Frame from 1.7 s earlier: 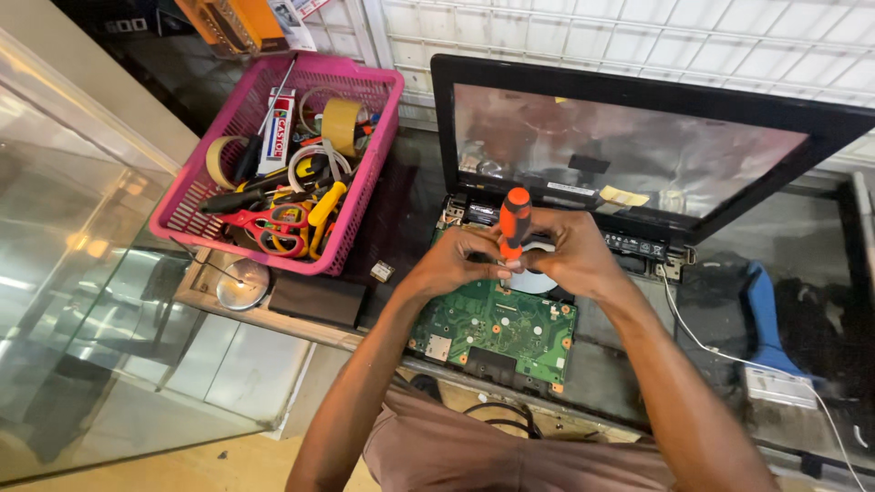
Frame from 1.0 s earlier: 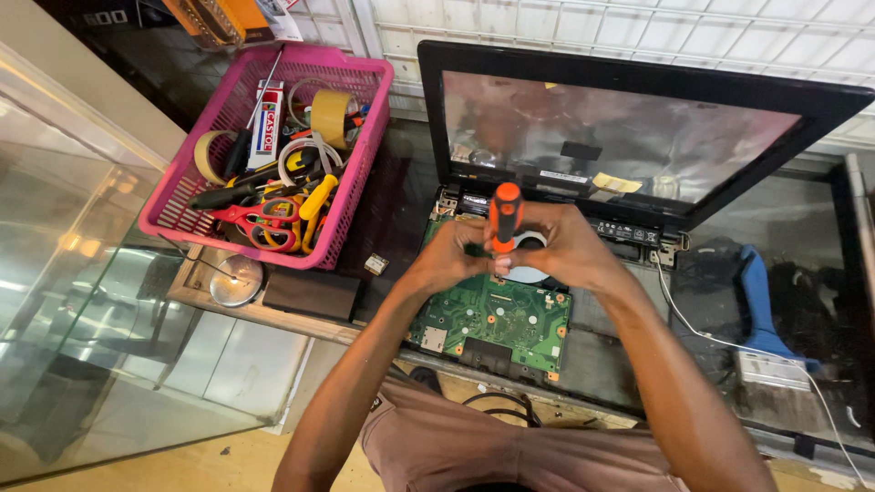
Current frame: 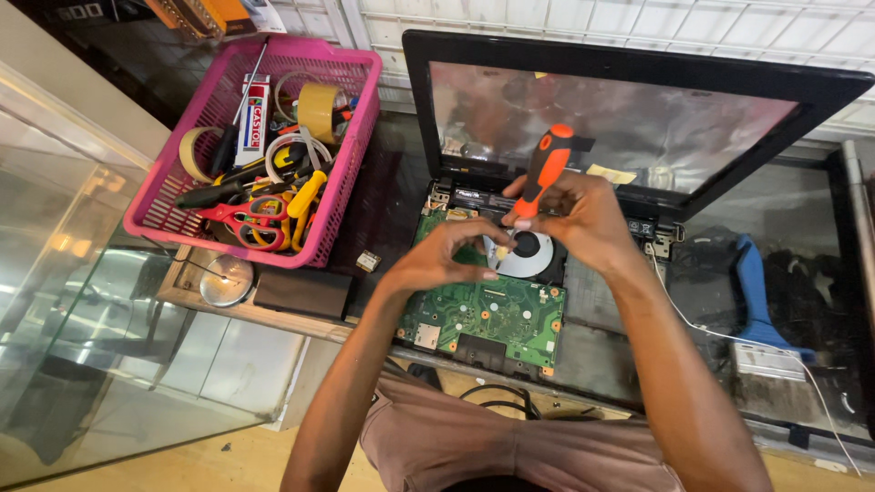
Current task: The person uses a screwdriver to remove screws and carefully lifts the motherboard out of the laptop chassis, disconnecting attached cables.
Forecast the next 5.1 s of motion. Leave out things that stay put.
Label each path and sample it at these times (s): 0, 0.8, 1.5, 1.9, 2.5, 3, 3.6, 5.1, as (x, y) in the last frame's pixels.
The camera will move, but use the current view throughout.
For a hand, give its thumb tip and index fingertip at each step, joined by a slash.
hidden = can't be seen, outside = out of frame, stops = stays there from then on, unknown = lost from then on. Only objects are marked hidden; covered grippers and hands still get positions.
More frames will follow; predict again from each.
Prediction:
orange and black screwdriver: (537, 184) (546, 183) (540, 193) (540, 192) (527, 202) (529, 201) (542, 201) (729, 213)
left hand: (498, 276)/(508, 246) (492, 282)/(491, 273) (497, 279)/(491, 272) (493, 280)/(494, 274) (498, 281)/(494, 274) (500, 263)/(495, 259) (495, 247)/(493, 254) (506, 254)/(510, 256)
right hand: (513, 226)/(513, 193) (526, 224)/(531, 197) (519, 225)/(528, 205) (521, 225)/(526, 204) (512, 236)/(515, 213) (509, 237)/(510, 214) (530, 248)/(524, 224) (691, 219)/(713, 212)

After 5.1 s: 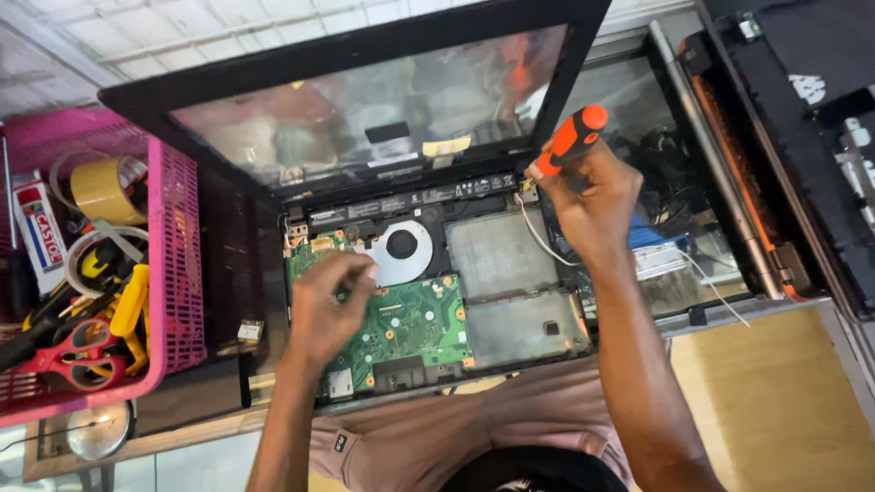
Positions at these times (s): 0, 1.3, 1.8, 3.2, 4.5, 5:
orange and black screwdriver: (563, 148) (558, 152) (547, 161) (652, 189) (569, 194) (571, 188)
thin white cable: (558, 257) (506, 251) (540, 265) stops
left hand: (378, 270)/(382, 271) (458, 227)/(490, 225) (471, 313)/(467, 248) (417, 261)/(409, 232) (435, 276)/(428, 288) (436, 276)/(428, 276)
right hand: (534, 165)/(549, 153) (528, 167)/(544, 156) (516, 171)/(525, 171) (644, 204)/(605, 220) (534, 211)/(525, 207) (534, 206)/(526, 205)

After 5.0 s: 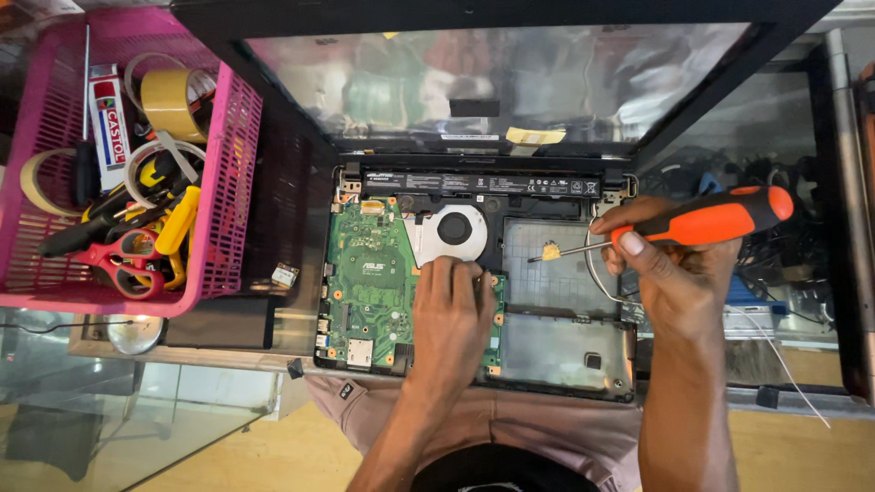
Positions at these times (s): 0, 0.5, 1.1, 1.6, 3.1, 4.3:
orange and black screwdriver: (677, 228) (669, 227) (655, 227) (651, 222) (637, 214) (634, 220)
left hand: (485, 276)/(477, 275) (458, 288)/(473, 267) (462, 276)/(473, 274) (443, 278)/(433, 249) (454, 259)/(471, 219) (438, 254)/(462, 214)
right hand: (625, 237)/(613, 231) (620, 237)/(606, 230) (613, 236)/(601, 227) (606, 231)/(596, 229) (589, 224)/(583, 226) (590, 230)/(584, 229)

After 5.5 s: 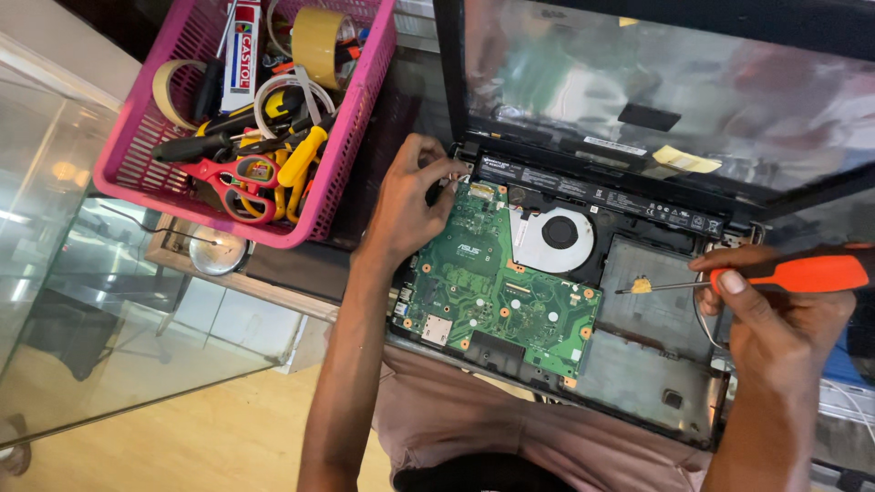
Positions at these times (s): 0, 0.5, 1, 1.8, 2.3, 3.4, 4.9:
orange and black screwdriver: (779, 275) (780, 277) (771, 278) (774, 278) (770, 278) (770, 277) (765, 260)
left hand: (455, 181)/(467, 170) (462, 187)/(464, 184) (452, 186)/(464, 185) (464, 179)/(471, 172) (458, 166)/(463, 161) (460, 182)/(461, 179) (588, 231)/(597, 232)
right hand: (727, 272)/(712, 268) (726, 273)/(713, 269) (720, 275)/(707, 269) (718, 275)/(707, 274) (716, 274)/(706, 271) (715, 275)/(702, 266) (708, 267)/(703, 257)

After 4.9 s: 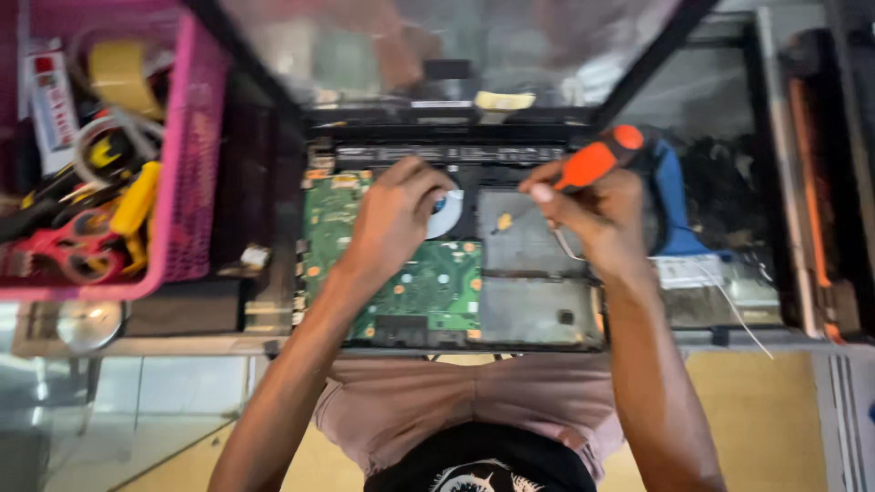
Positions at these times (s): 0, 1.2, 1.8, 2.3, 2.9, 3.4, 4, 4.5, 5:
orange and black screwdriver: (577, 171) (571, 186) (585, 177) (567, 170) (566, 197) (572, 181) (543, 180) (487, 194) (276, 126)
left hand: (444, 190)/(451, 189) (225, 276)/(229, 269) (263, 246)/(262, 238) (258, 108)/(263, 100) (252, 145)/(268, 118) (250, 180)/(257, 157) (247, 185)/(254, 171) (224, 125)/(258, 154) (262, 112)/(299, 143)
right hand: (535, 191)/(534, 184) (534, 196)/(530, 196) (555, 192)/(548, 191) (542, 185)/(576, 113) (567, 184)/(558, 195) (561, 185)/(560, 181) (518, 189)/(526, 191) (471, 203)/(496, 106) (262, 136)/(267, 67)

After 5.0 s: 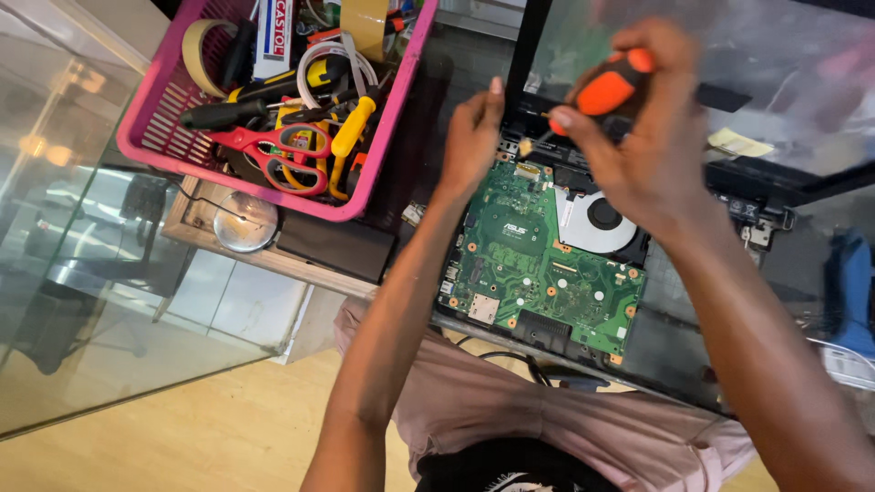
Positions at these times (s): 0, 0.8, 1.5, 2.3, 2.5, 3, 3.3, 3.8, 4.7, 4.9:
orange and black screwdriver: (588, 104) (575, 91) (526, 90) (538, 108) (538, 109) (539, 111) (543, 107) (543, 108) (575, 120) (568, 111)
left hand: (494, 82)/(502, 121) (494, 86)/(486, 128) (477, 83)/(506, 87) (490, 85)/(515, 104) (501, 89)/(500, 118) (500, 87)/(516, 104) (500, 89)/(524, 97) (500, 87)/(487, 122) (500, 87)/(521, 90) (499, 87)/(521, 101)
right hand: (559, 108)/(627, 47) (537, 96)/(599, 36) (492, 77)/(558, 50) (516, 93)/(569, 99) (569, 114)/(548, 98) (568, 111)/(531, 97) (538, 125)/(529, 75) (547, 128)/(529, 78) (550, 127)/(556, 90) (554, 125)/(546, 96)

